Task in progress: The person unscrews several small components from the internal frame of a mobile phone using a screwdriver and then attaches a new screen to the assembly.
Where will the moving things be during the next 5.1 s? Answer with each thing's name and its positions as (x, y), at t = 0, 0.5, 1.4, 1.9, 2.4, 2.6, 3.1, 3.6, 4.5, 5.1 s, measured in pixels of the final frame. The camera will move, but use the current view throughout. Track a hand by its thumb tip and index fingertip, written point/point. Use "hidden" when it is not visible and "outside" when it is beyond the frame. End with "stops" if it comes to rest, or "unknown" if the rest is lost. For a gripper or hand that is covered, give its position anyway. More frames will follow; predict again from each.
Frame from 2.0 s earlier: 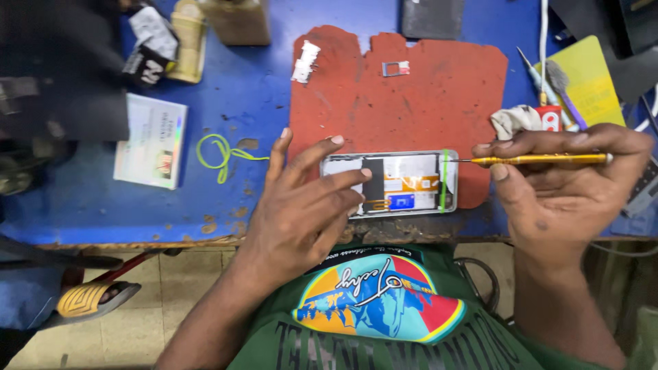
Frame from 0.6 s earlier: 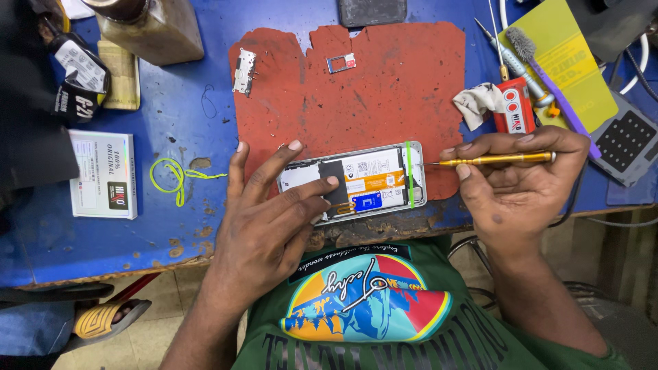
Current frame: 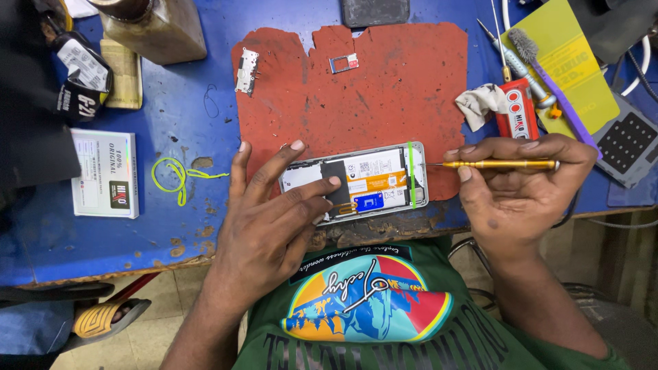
gold precision screwdriver: (496, 164) (471, 172) (474, 179) (457, 167) (449, 173) (442, 178) (440, 177) (441, 175) (471, 185) (460, 184)
left hand: (315, 217)/(326, 210) (312, 219)/(325, 211) (314, 222)/(324, 213) (312, 223)/(322, 213) (312, 223)/(323, 215) (310, 224)/(322, 213) (311, 224)/(321, 213) (319, 222)/(327, 211) (383, 190)/(380, 181) (396, 202)/(387, 181)
right hand: (466, 164)/(524, 156) (434, 179)/(470, 151) (439, 182)/(473, 168) (439, 183)/(460, 169) (430, 178)/(459, 169) (442, 187)/(454, 179) (436, 189)/(453, 178) (433, 184)/(447, 165) (445, 191)/(509, 167) (438, 194)/(497, 169)

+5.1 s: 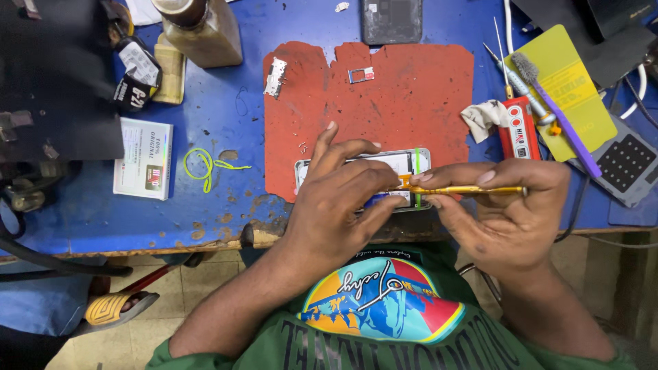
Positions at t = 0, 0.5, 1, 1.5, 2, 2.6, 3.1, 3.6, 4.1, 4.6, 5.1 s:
gold precision screwdriver: (461, 190) (483, 166) (473, 157) (474, 158) (456, 160) (443, 160) (465, 155) (468, 157) (465, 158) (460, 162) (472, 154)
left hand: (401, 204)/(394, 184) (381, 223)/(381, 155) (383, 224)/(382, 157) (382, 227)/(381, 158) (381, 227)/(381, 159) (381, 228)/(380, 161) (379, 228)/(379, 162) (380, 227)/(379, 160) stops
right hand: (441, 199)/(494, 177) (455, 163)/(482, 155) (437, 163)/(473, 138) (441, 172)/(474, 149) (454, 173)/(460, 163) (442, 170)/(466, 155) (433, 166)/(453, 137) (430, 160)/(464, 138) (434, 157)/(456, 142) (437, 165)/(453, 147) (439, 159)/(465, 134)

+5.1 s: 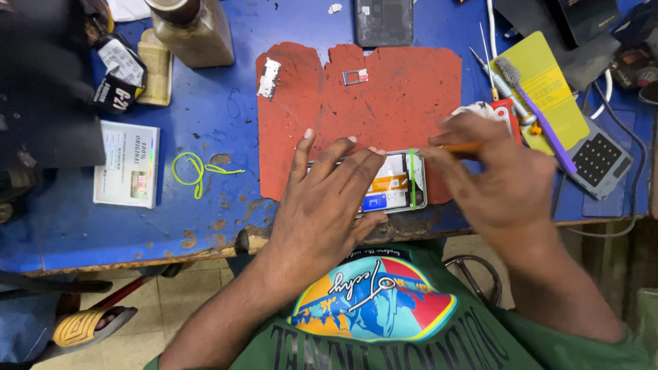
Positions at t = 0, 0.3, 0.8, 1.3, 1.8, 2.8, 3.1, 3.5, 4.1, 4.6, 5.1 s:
gold precision screwdriver: (465, 149) (425, 103) (323, 116) (366, 149) (367, 162) (437, 175) (478, 198) (462, 196) (459, 192) stops
left hand: (379, 220)/(378, 152) (279, 183)/(268, 158) (231, 176)/(228, 162) (308, 187)/(293, 170) (307, 183)/(301, 180) (360, 226)/(344, 150) (357, 223)/(356, 151) (358, 222)/(355, 150) stops
right hand: (433, 154)/(459, 129) (405, 112)/(455, 77) (316, 129)/(328, 102) (346, 163)/(383, 126) (352, 173)/(386, 141) (423, 185)/(468, 157) (456, 197)/(492, 188) (440, 199)/(466, 193) (428, 189)/(462, 166) (429, 188)/(463, 175) (427, 189)/(459, 172)

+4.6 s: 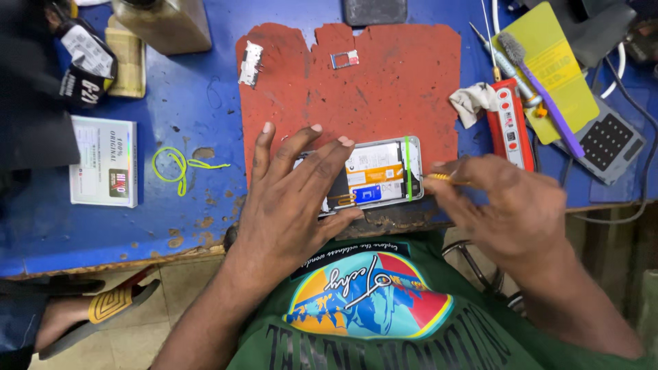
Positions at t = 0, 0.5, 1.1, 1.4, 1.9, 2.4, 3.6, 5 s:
gold precision screwdriver: (463, 182) (462, 181) (407, 127) (329, 127) (340, 131) (338, 133) (490, 184) (431, 191)
left hand: (356, 216)/(348, 142) (354, 216)/(345, 144) (253, 176)/(233, 145) (224, 174)/(215, 153) (246, 170)/(243, 149) (269, 170)/(251, 143) (381, 223)/(398, 185) (387, 226)/(406, 189)
right hand: (429, 179)/(466, 165) (427, 180)/(461, 161) (385, 137)/(426, 107) (322, 137)/(339, 114) (330, 140)/(350, 116) (329, 143)/(356, 120) (475, 184)/(516, 170) (432, 205)/(456, 197)

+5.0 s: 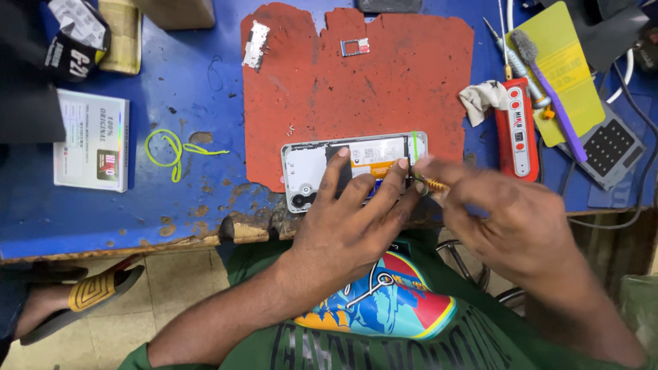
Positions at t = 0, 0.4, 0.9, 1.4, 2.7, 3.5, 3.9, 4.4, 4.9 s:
gold precision screwdriver: (442, 187) (456, 181) (460, 184) (440, 180) (361, 110) (345, 123) (373, 153) (372, 156) (499, 165)
left hand: (392, 220)/(414, 183) (390, 221)/(413, 184) (390, 222)/(413, 184) (387, 222)/(410, 184) (234, 158)/(236, 140) (272, 159)/(256, 132) (301, 168)/(291, 162) (303, 171)/(296, 165) (359, 224)/(352, 134)
right hand: (441, 201)/(468, 195) (434, 184)/(467, 163) (431, 185)/(464, 164) (431, 189)/(458, 169) (348, 122)/(374, 96) (332, 133)/(363, 106) (357, 162)/(401, 131) (353, 163)/(397, 132) (472, 167)/(534, 142)

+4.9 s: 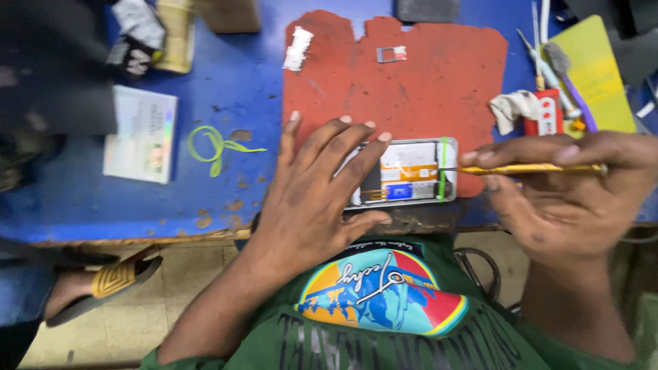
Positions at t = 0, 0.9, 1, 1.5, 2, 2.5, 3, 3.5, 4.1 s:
gold precision screwdriver: (521, 170) (495, 200) (493, 203) (488, 204) (484, 203) (502, 177) (523, 147) (380, 111) (408, 148)
left hand: (382, 222)/(383, 136) (382, 213)/(390, 135) (384, 213)/(390, 135) (384, 212)/(388, 135) (378, 213)/(387, 135) (384, 212)/(390, 134) (357, 183)/(344, 129) (291, 156)/(292, 135) (339, 170)/(328, 153)
right hand: (495, 171)/(557, 149) (483, 223)/(513, 217) (471, 202)/(513, 200) (469, 208)/(504, 198) (475, 205)/(510, 207) (482, 216)/(504, 212) (493, 147)/(559, 121) (363, 121)/(391, 97) (386, 158)/(438, 124)

